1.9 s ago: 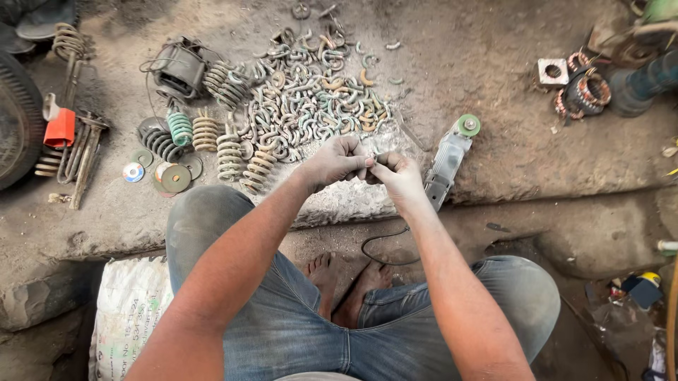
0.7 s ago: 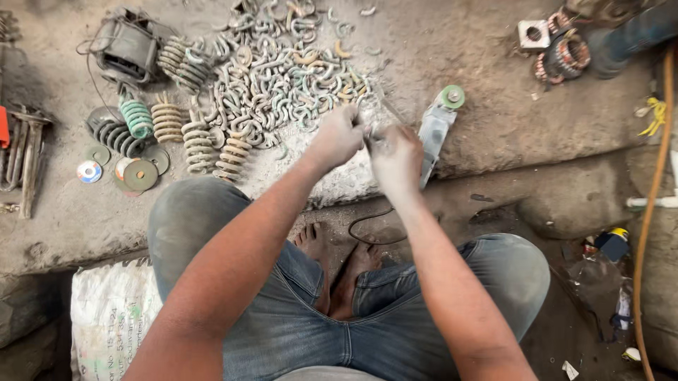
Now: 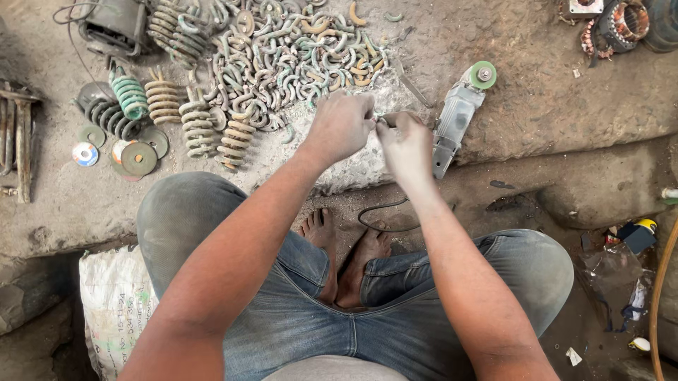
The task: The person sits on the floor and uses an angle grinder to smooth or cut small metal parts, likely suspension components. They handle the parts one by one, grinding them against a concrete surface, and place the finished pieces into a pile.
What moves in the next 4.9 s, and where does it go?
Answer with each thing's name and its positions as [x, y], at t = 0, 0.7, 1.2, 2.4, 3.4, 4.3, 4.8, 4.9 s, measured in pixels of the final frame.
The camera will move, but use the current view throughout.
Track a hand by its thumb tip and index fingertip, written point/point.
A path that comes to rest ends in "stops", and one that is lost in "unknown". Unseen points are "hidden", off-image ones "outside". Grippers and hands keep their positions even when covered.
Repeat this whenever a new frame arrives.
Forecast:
angle grinder with green disc: [458, 116] [458, 116] [458, 116] [510, 117] [504, 143] [406, 151] [387, 155] [388, 152]
thin bent metal piece: [376, 120] [383, 129] [363, 136] hidden hidden [346, 116] [342, 126] [345, 125]
left hand: [361, 120]/[362, 123] [352, 83]/[340, 79] [370, 119]/[366, 124] [465, 200]/[460, 190] [390, 174]/[366, 182] [328, 125]/[318, 119] [331, 133]/[317, 114] [335, 131]/[325, 118]
right hand: [381, 125]/[385, 122] [392, 135]/[401, 137] [365, 136]/[374, 123] [504, 136]/[495, 119] [480, 140]/[484, 132] [389, 163]/[398, 153] [370, 167]/[382, 156] [371, 166]/[382, 156]

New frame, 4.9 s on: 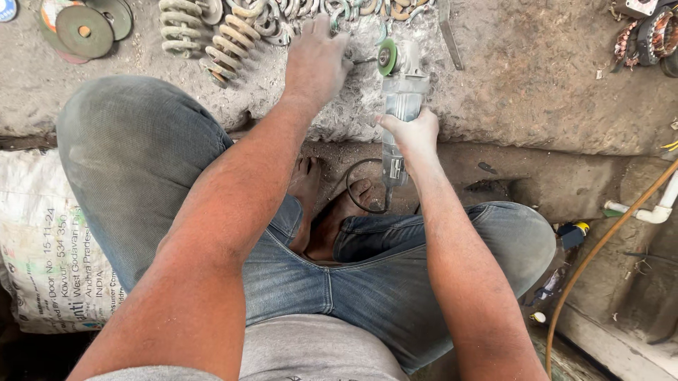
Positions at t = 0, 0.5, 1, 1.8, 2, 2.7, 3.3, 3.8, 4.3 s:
angle grinder with green disc: [402, 107] [395, 108] [396, 104] [388, 105] [385, 104] [404, 94] [408, 95] [418, 91] [473, 81]
left hand: [348, 66]/[340, 47] [341, 59]/[352, 58] [343, 59]/[349, 59] [336, 59]/[339, 60] [335, 59]/[339, 60] [328, 52]/[337, 42] [328, 67]/[324, 75] unknown
right hand: [380, 118]/[393, 109] [376, 121]/[388, 113] [374, 121]/[385, 115] [368, 121]/[389, 118] [367, 122]/[388, 116] [383, 102]/[395, 97] [386, 103]/[396, 97] [398, 96]/[408, 91] [456, 75]/[466, 70]

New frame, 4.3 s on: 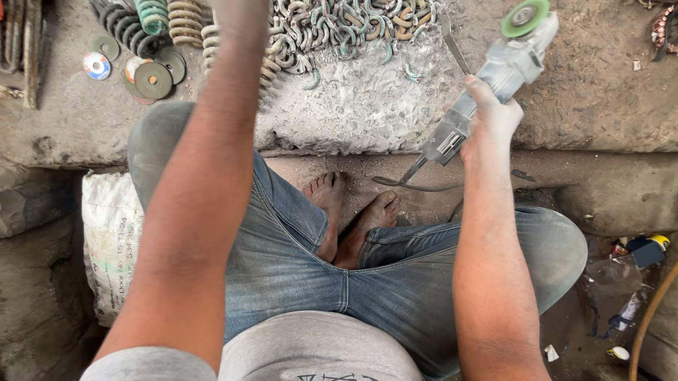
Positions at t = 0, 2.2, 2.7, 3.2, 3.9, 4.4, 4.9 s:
angle grinder with green disc: [493, 85] [479, 89] [471, 85] [474, 86] [481, 93] [442, 114] [431, 114]
turquoise green metal coil: [153, 15] [153, 15] [162, 15] outside [379, 42] [383, 69] [379, 62]
left hand: outside outside outside outside [389, 75]/[387, 31] [386, 90]/[393, 67] [378, 82]/[382, 58]
right hand: [471, 80]/[483, 75] [456, 87]/[471, 79] [448, 85]/[465, 75] [451, 82]/[467, 73] [461, 88]/[472, 81] [421, 124]/[436, 110] [411, 125]/[426, 113]

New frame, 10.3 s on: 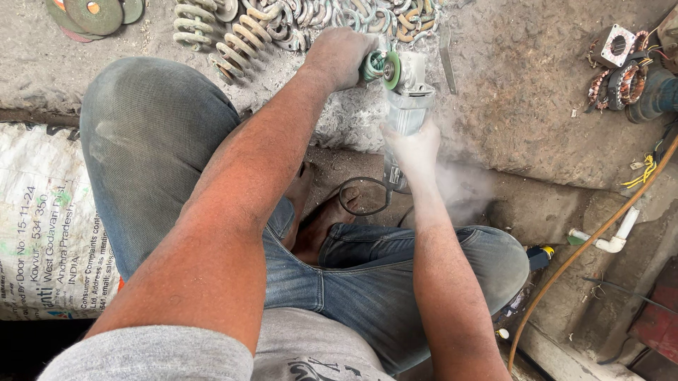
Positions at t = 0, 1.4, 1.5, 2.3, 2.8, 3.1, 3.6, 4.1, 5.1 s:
angle grinder with green disc: [407, 120] [418, 122] [415, 123] [401, 134] [400, 133] [398, 133] [413, 128] [400, 132] [396, 133]
left hand: [364, 77]/[365, 60] [362, 89]/[368, 70] [361, 87]/[364, 62] [361, 94]/[364, 67] [359, 95]/[362, 69] [357, 93]/[361, 69] [351, 86]/[360, 68] [352, 98]/[358, 70] [353, 95]/[357, 70]
right hand: [384, 126]/[404, 111] [395, 127]/[410, 119] [394, 130]/[410, 120] [382, 141]/[398, 129] [380, 141]/[399, 128] [379, 140]/[398, 128] [396, 131]/[409, 122] [382, 140]/[394, 127] [375, 142]/[391, 131]

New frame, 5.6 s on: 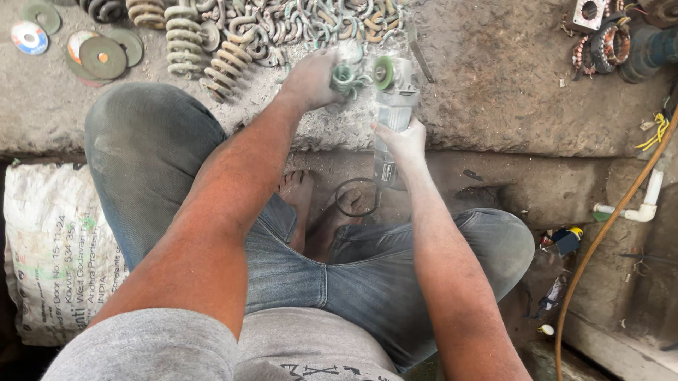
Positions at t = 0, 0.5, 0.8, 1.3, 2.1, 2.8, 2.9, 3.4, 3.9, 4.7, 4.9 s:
angle grinder with green disc: [393, 117] [382, 122] [381, 122] [378, 124] [381, 120] [381, 121] [386, 120] [393, 114] [393, 117] [383, 126] [381, 126]
left hand: [350, 101]/[339, 76] [337, 96]/[332, 74] [331, 92]/[335, 77] [340, 98]/[339, 78] [339, 92]/[340, 77] [342, 91]/[341, 78] [346, 94]/[343, 79] [339, 100]/[337, 72] [335, 106]/[333, 77] [325, 90]/[332, 77] [330, 94]/[333, 79]
right hand: [375, 126]/[386, 115] [365, 132]/[379, 119] [363, 132]/[376, 117] [363, 137]/[378, 118] [364, 131]/[382, 115] [362, 130]/[382, 117] [369, 130]/[385, 118] [374, 121]/[389, 111] [375, 127]/[392, 117] [366, 136]/[376, 127] [365, 140]/[375, 130]

